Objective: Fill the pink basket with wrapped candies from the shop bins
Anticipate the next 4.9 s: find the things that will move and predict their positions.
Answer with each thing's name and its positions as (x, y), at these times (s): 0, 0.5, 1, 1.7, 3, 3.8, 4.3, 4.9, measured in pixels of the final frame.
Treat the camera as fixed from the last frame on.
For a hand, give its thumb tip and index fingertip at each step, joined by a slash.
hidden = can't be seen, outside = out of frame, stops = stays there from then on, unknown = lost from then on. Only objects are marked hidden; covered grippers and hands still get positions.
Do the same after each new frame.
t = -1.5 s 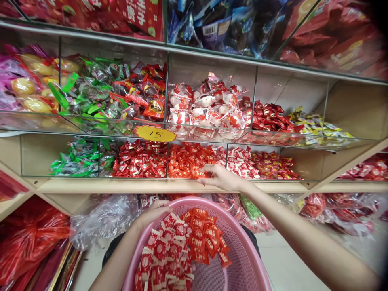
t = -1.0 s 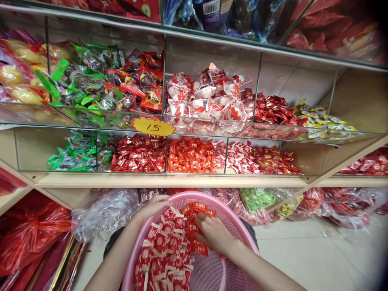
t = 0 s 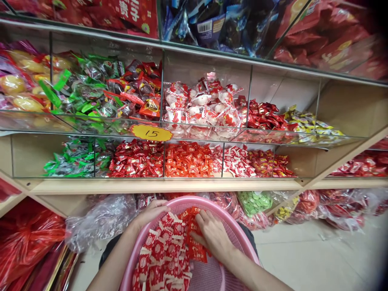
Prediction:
pink plastic basket: (191, 258) (194, 256) (192, 255) (193, 255) (193, 248) stops
right hand: (195, 232)/(196, 223) (175, 173)/(174, 170) (191, 159)/(191, 161) (194, 178)/(192, 173) (193, 173)/(193, 169) (187, 164)/(193, 164) (188, 167)/(189, 169) (187, 168)/(188, 172)

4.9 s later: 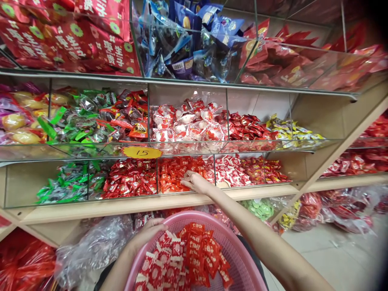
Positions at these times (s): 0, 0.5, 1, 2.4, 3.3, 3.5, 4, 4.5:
pink plastic basket: (194, 269) (193, 271) (193, 272) (193, 282) (192, 283) stops
orange-red wrapped candy: (184, 179) (184, 181) (186, 181) (208, 236) (203, 237) (198, 235) (185, 235) (185, 234)
left hand: (169, 226)/(169, 230) (166, 226)/(166, 223) (166, 226)/(166, 222) (169, 227)/(172, 226) (167, 228)/(169, 228) (167, 228)/(169, 227) (167, 228)/(170, 229) (168, 228)/(170, 231)
right hand: (182, 183)/(184, 187) (181, 184)/(181, 186) (182, 186)/(180, 179) (208, 239)/(201, 233) (204, 242)/(201, 234) (198, 241)/(195, 233) (194, 237)/(186, 236) (191, 242)/(189, 241)

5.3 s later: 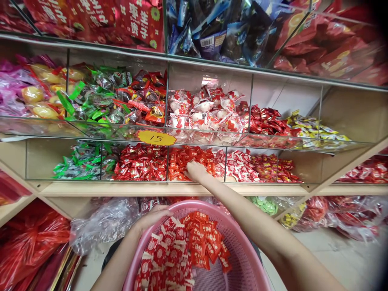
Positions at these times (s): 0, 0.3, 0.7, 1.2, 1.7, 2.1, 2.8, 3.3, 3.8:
orange-red wrapped candy: hidden hidden hidden hidden hidden hidden (191, 166) (218, 220) (215, 225)
right hand: (185, 171)/(188, 171) (184, 175)/(186, 173) (185, 175)/(186, 169) (185, 180)/(183, 176) (187, 182)/(184, 177) (185, 181)/(184, 174) (188, 173)/(192, 172) (220, 221)/(218, 222) (222, 224)/(219, 226)

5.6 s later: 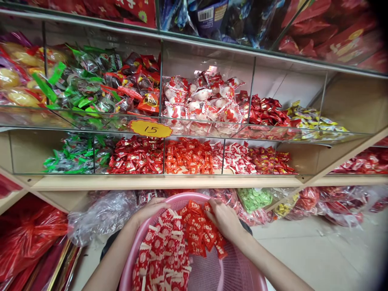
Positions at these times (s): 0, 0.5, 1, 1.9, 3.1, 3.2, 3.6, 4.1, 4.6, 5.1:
orange-red wrapped candy: hidden hidden hidden (203, 157) (182, 209) (180, 210) (181, 211) (182, 212) hidden hidden
orange-red wrapped candy: hidden hidden hidden hidden hidden hidden hidden hidden (194, 164) (193, 188)
right hand: (210, 210)/(211, 207) (208, 209)/(207, 206) (207, 208)/(209, 207) (205, 162)/(203, 164) (186, 207)/(184, 208) (184, 208)/(181, 208) (184, 210)/(184, 211) (192, 162)/(192, 161) (193, 165)/(195, 169) (201, 185)/(200, 185)

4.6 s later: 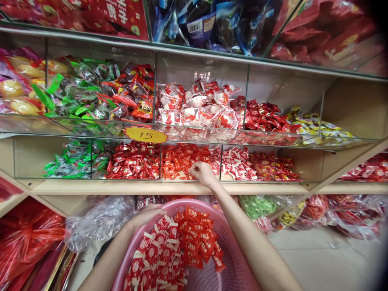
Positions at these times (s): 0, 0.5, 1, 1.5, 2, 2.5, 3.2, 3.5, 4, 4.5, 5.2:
pink plastic basket: (186, 260) (185, 265) (185, 266) (184, 268) (188, 258) (188, 252) (188, 253) (188, 253) (187, 253) (187, 254) (187, 260)
orange-red wrapped candy: (192, 170) (189, 196) (197, 222) (194, 223) hidden hidden hidden hidden hidden hidden hidden
small handful of orange-red wrapped candies: hidden hidden hidden hidden hidden hidden hidden hidden hidden (180, 162) (190, 171)
right hand: (191, 171)/(192, 175) (197, 192)/(196, 192) (201, 221)/(199, 220) (199, 225)/(196, 226) (195, 184)/(193, 188) (174, 172)/(173, 167) (181, 173)/(175, 171) (180, 179)/(176, 173) (179, 178)/(176, 173) (175, 169)/(178, 162) (188, 165)/(185, 172)

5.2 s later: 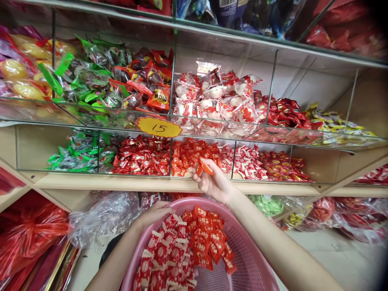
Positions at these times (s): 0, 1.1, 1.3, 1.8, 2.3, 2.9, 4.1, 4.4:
small handful of orange-red wrapped candies: (204, 167) (217, 236) (216, 228) (219, 214) (212, 210) (186, 213) (192, 217) (196, 212)
right hand: (201, 161)/(198, 168) (215, 222)/(212, 225) (219, 225)/(219, 225) (224, 211)/(220, 212) (210, 211)/(208, 209) (191, 211)/(185, 210) (195, 219)/(195, 216) (195, 213)/(193, 211)

